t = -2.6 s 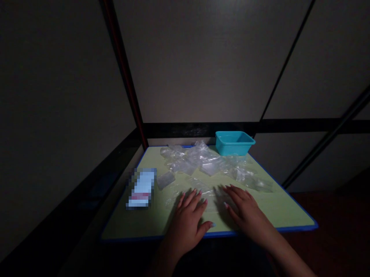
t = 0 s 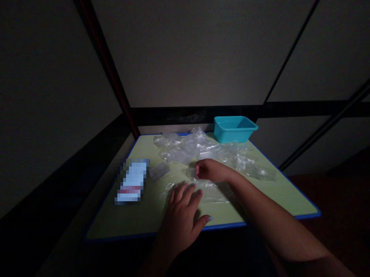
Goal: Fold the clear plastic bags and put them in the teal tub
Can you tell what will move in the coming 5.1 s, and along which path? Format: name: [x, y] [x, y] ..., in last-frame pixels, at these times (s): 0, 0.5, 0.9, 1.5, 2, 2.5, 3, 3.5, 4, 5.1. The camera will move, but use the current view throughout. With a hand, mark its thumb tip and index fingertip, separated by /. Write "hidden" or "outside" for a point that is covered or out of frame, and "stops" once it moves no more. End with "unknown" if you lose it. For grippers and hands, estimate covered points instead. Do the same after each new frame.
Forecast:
clear plastic bag: [202, 189] [196, 188] [199, 186] [199, 187] [194, 189] [195, 190] [195, 192] [196, 191] [204, 191] [216, 190]
left hand: [205, 216]/[204, 193] [209, 215]/[205, 195] [206, 216]/[205, 195] [203, 213]/[203, 195] [175, 194]/[179, 191] [182, 196]/[186, 187] [185, 196]/[189, 184] [193, 200]/[197, 188] [195, 201]/[198, 185] [215, 212]/[217, 193]
right hand: [200, 176]/[198, 177] [199, 185]/[194, 183] [199, 187]/[193, 185] [198, 187]/[194, 186] [198, 190]/[192, 188] [201, 203]/[193, 188] [193, 196]/[194, 193] [199, 202]/[195, 191] [225, 187]/[222, 179] [219, 181]/[221, 183]

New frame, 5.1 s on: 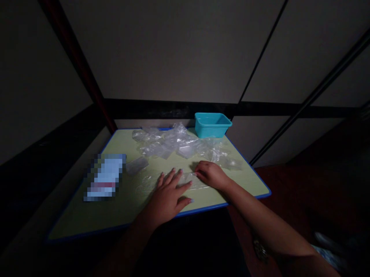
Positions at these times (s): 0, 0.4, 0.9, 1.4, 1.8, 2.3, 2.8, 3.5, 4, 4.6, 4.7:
clear plastic bag: [184, 179] [184, 179] [184, 179] [184, 181] [183, 179] [180, 180] [177, 181] stops
left hand: [189, 200]/[192, 184] [188, 199]/[191, 183] [188, 199]/[191, 184] [187, 196]/[185, 179] [187, 197]/[190, 182] [174, 193]/[175, 178] [168, 195]/[172, 177] [168, 195]/[173, 175] [171, 200]/[175, 186] [172, 186]/[177, 177] [171, 189]/[177, 180]
right hand: [195, 173]/[196, 175] [195, 174]/[193, 170] [194, 172]/[194, 172] [186, 173]/[186, 172] [187, 171]/[188, 172] [189, 172]/[187, 169] [183, 177]/[183, 176] [179, 171]/[179, 171] [177, 172]/[179, 174] [178, 174]/[178, 173] [180, 173]/[178, 169]

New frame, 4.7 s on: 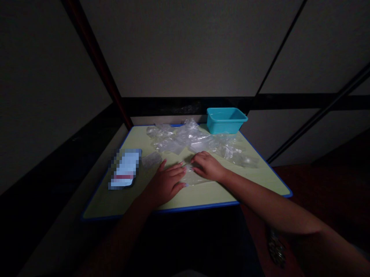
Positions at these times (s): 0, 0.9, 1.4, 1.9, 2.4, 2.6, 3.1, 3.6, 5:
left hand: [184, 183]/[189, 175] [179, 188]/[184, 182] [181, 193]/[185, 184] [185, 191]/[188, 171] [189, 194]/[191, 174] [189, 197]/[190, 172] [188, 196]/[190, 174] [190, 196]/[189, 173] [214, 188]/[206, 167]
right hand: [192, 168]/[190, 164] [196, 167]/[196, 168] [194, 172]/[193, 171] [193, 171]/[194, 173] [203, 173]/[197, 158] [184, 187]/[182, 169] [192, 176]/[191, 162] [202, 171]/[204, 156] [205, 175]/[204, 161]

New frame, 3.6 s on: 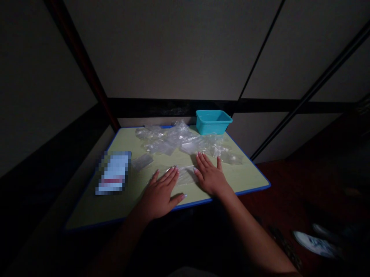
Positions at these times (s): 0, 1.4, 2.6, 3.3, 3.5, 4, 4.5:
left hand: [182, 195]/[181, 173] [205, 185]/[197, 166] [202, 173]/[188, 162] [191, 179]/[176, 167] [187, 181]/[172, 169] [172, 187]/[159, 173] [196, 184]/[186, 167]

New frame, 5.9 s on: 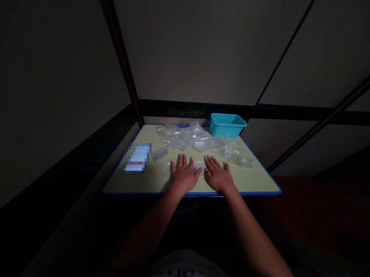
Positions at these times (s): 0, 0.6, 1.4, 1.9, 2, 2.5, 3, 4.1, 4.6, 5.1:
clear plastic bag: [198, 166] [193, 168] [184, 168] [185, 169] [185, 170] [185, 170] [187, 169] [191, 170] stops
left hand: [202, 167]/[193, 158] [185, 172]/[177, 161] [183, 183]/[183, 170] [185, 186]/[184, 170] [185, 186]/[184, 170] [185, 185]/[183, 170] [184, 185]/[182, 168] [184, 180]/[184, 166] [183, 179]/[181, 167] [195, 179]/[192, 163]
right hand: [207, 169]/[205, 157] [207, 169]/[205, 157] [189, 175]/[184, 165] [179, 160]/[182, 158] [175, 161]/[178, 157] [172, 161]/[175, 161] [198, 152]/[197, 152] [208, 164]/[212, 164] [206, 163]/[210, 162] [206, 164]/[208, 162]

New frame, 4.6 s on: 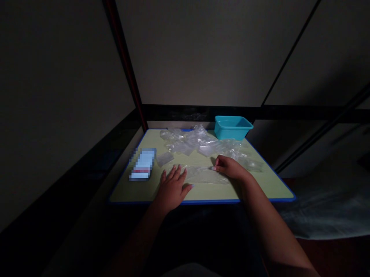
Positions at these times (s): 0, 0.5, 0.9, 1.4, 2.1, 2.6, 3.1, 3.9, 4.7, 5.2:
clear plastic bag: [198, 175] [200, 176] [201, 175] [200, 173] [197, 168] [195, 167] [190, 166] [182, 171] [180, 173] [180, 175]
left hand: [190, 185]/[187, 172] [203, 186]/[199, 169] [211, 187]/[204, 168] [212, 187]/[202, 168] [214, 189]/[202, 167] [213, 188]/[201, 167] [212, 187]/[200, 168] [204, 195]/[191, 177] [200, 201]/[192, 182] [188, 192]/[183, 179]
right hand: [213, 168]/[217, 167] [214, 169]/[215, 167] [216, 171]/[217, 167] [217, 169]/[220, 173] [214, 160]/[218, 168] [206, 154]/[211, 163] [194, 152]/[200, 160] [177, 159]/[185, 165] [170, 164]/[176, 171] [172, 164]/[169, 166]

